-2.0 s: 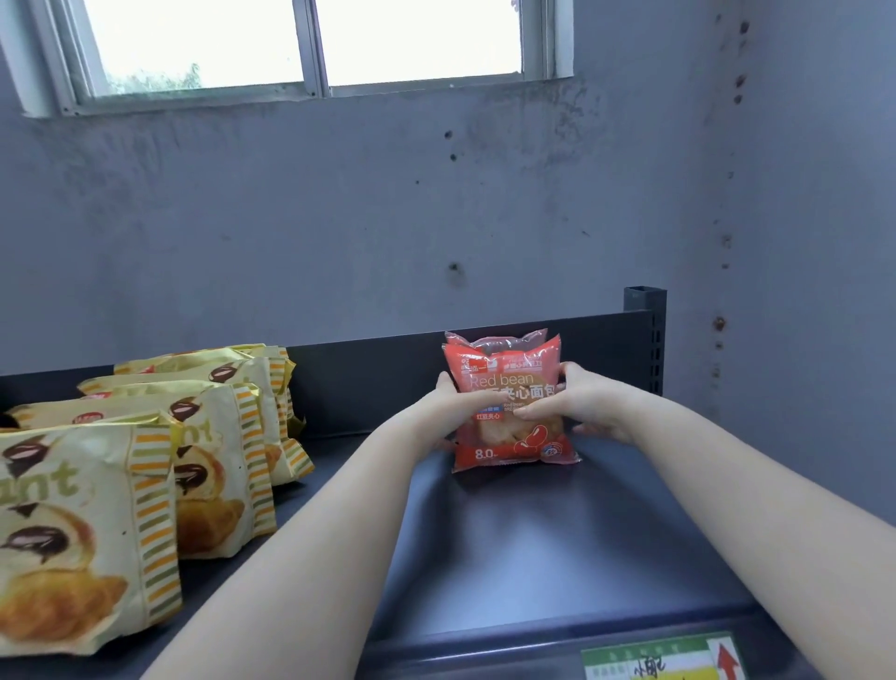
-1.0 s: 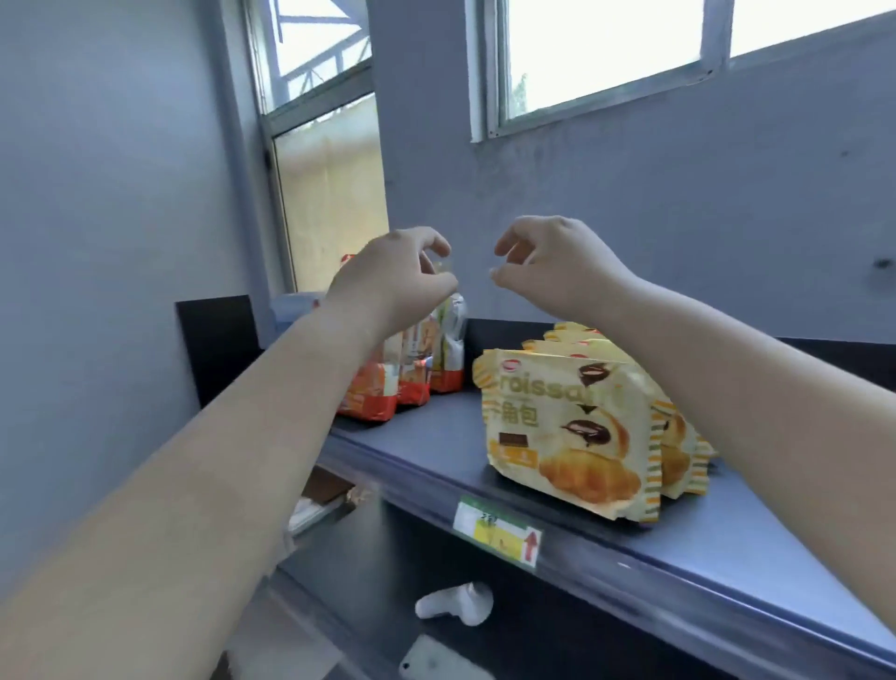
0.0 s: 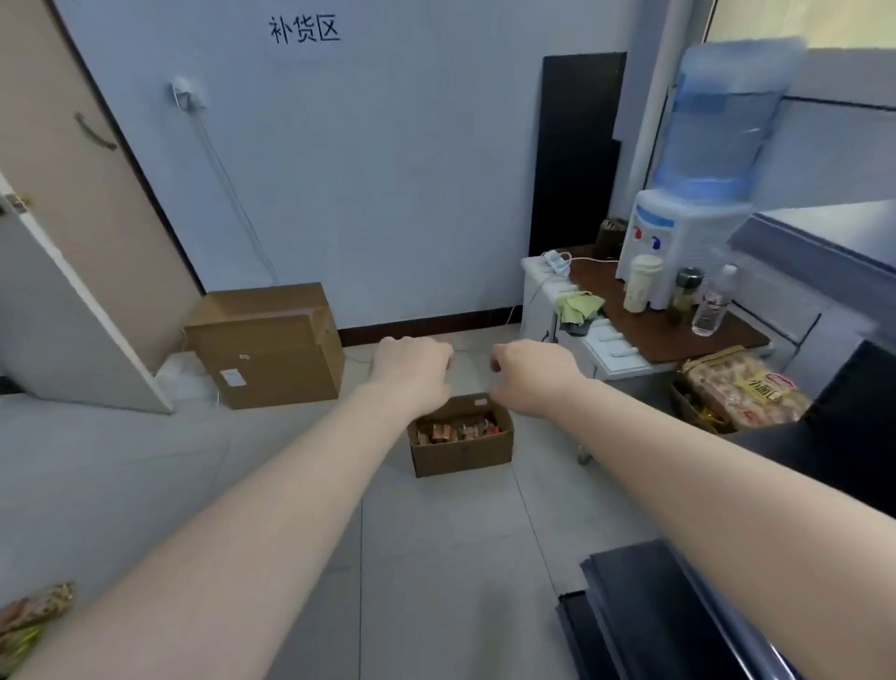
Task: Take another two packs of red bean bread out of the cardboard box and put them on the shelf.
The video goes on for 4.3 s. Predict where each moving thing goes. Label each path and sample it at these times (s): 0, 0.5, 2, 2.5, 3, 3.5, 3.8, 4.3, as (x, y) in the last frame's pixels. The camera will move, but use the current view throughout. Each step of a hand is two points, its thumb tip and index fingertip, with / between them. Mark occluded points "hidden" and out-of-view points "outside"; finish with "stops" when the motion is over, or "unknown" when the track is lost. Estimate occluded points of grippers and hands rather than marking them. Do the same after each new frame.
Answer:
red bean bread pack: hidden hidden (481, 438) (477, 432) (470, 350) (479, 228) (512, 168) (578, 144)
left hand: (443, 370)/(449, 360) (416, 347)/(418, 344) (472, 433)/(467, 443) (477, 420)/(469, 436) (473, 351)/(463, 347) (483, 228)/(480, 225) (515, 160)/(518, 152) (561, 141)/(601, 128)
right hand: (495, 378)/(495, 365) (455, 348)/(462, 346) (482, 428)/(489, 426) (481, 426)/(488, 429) (477, 352)/(476, 356) (490, 229)/(495, 225) (513, 167)/(531, 167) (570, 147)/(598, 142)

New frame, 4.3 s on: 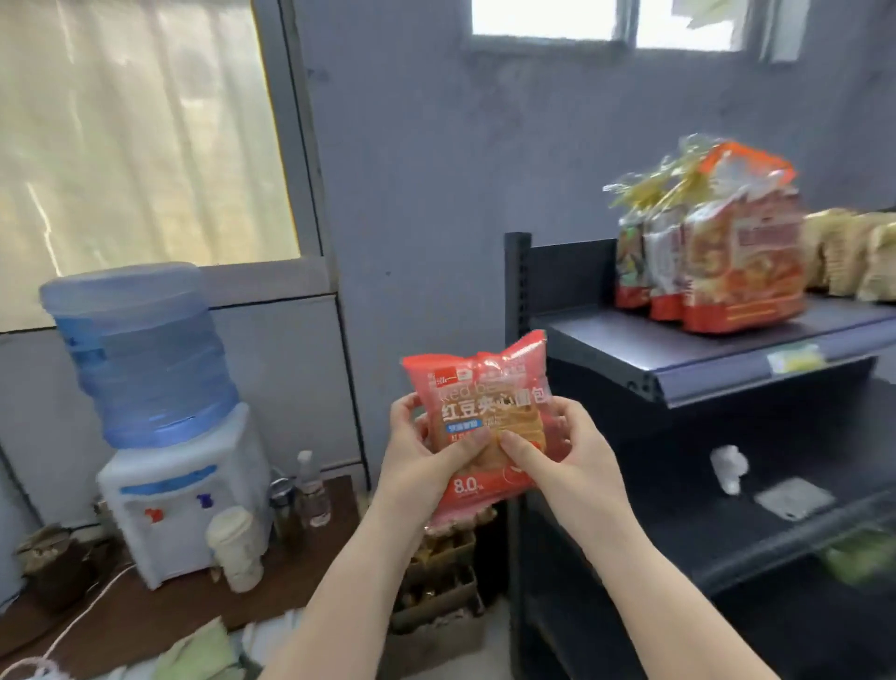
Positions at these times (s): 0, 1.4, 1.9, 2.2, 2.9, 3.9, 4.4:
red bean bread pack: (483, 425) outside outside outside outside outside outside
left hand: (491, 438)/(444, 393) outside outside outside outside outside outside
right hand: (498, 435)/(521, 403) outside outside outside outside outside outside

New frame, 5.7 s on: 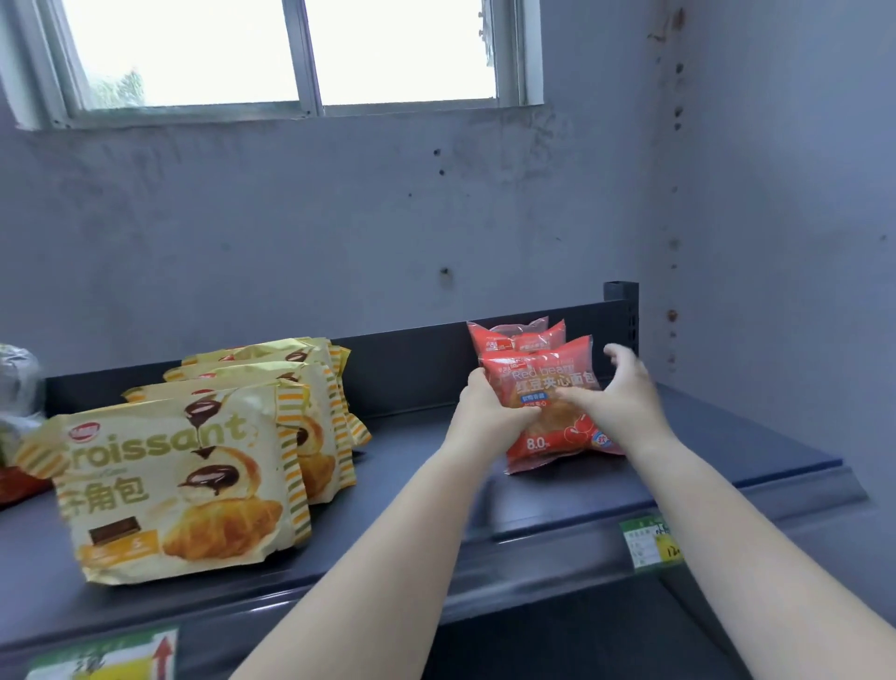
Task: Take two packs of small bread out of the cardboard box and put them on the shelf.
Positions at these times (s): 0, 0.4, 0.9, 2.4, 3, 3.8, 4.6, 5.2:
left hand: (541, 410)/(500, 374) (188, 300)/(212, 288) unknown
right hand: (556, 391)/(602, 348) (283, 301)/(288, 294) unknown

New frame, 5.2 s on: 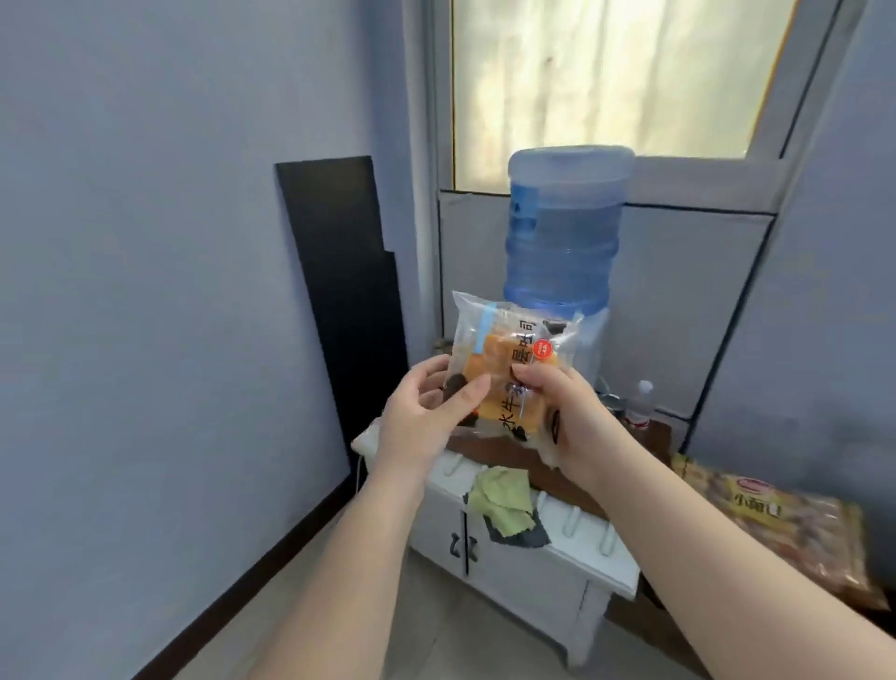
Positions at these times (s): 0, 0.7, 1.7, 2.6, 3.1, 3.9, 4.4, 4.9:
clear small bread pack: (510, 376) outside hidden hidden hidden hidden hidden hidden

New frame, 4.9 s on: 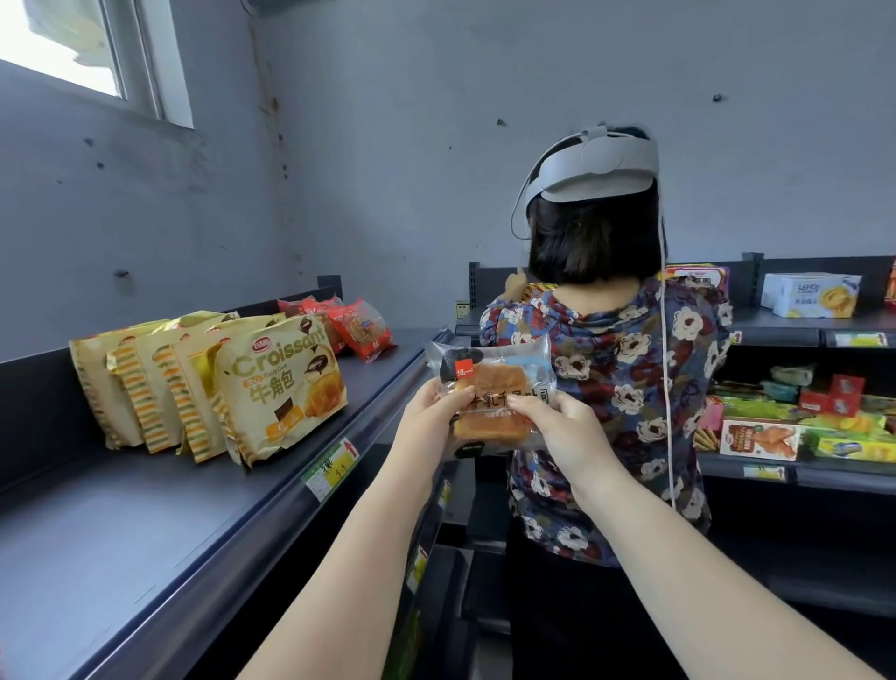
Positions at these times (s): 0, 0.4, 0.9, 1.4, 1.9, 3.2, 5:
clear small bread pack: (491, 398) (480, 375) (462, 363) (453, 347) (454, 331) (424, 283) (349, 313)
left hand: (473, 388)/(476, 379) (466, 367)/(469, 360) (446, 355)/(444, 351) (440, 344)/(442, 340) (445, 329)/(445, 326) (417, 280)/(409, 280) unknown
right hand: (510, 393)/(511, 394) (493, 366)/(504, 361) (473, 360)/(470, 363) (462, 344)/(458, 345) (464, 328)/(462, 329) (427, 284)/(430, 286) (353, 325)/(343, 318)

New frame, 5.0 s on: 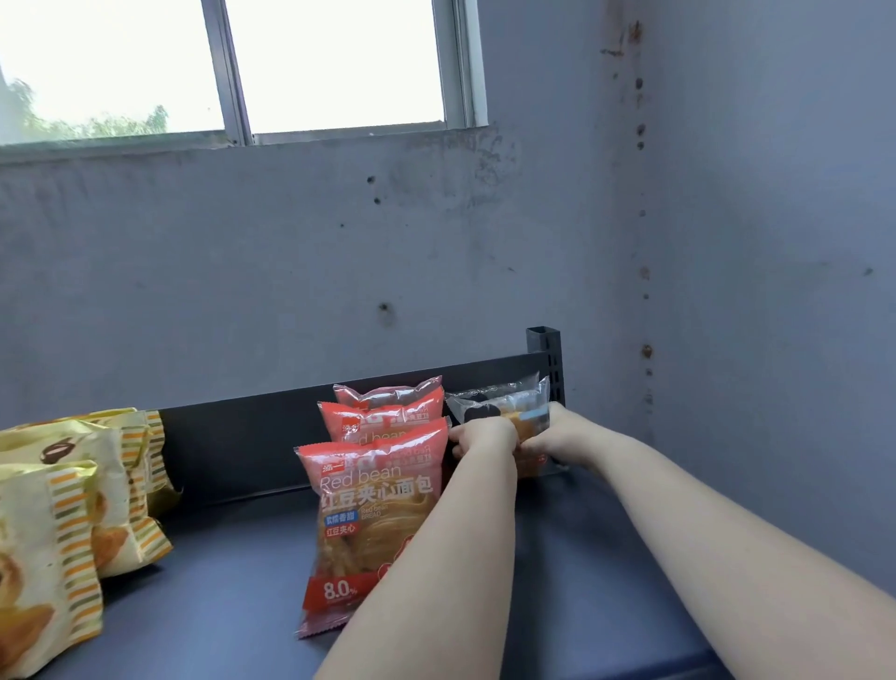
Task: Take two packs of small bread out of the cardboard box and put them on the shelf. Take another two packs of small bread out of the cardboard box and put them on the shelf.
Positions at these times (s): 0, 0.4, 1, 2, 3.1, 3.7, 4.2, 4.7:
clear small bread pack: (510, 425) (538, 410) (499, 450) hidden hidden hidden hidden hidden
right hand: (510, 454)/(526, 425) (523, 423)/(545, 398) (415, 334)/(419, 305) unknown

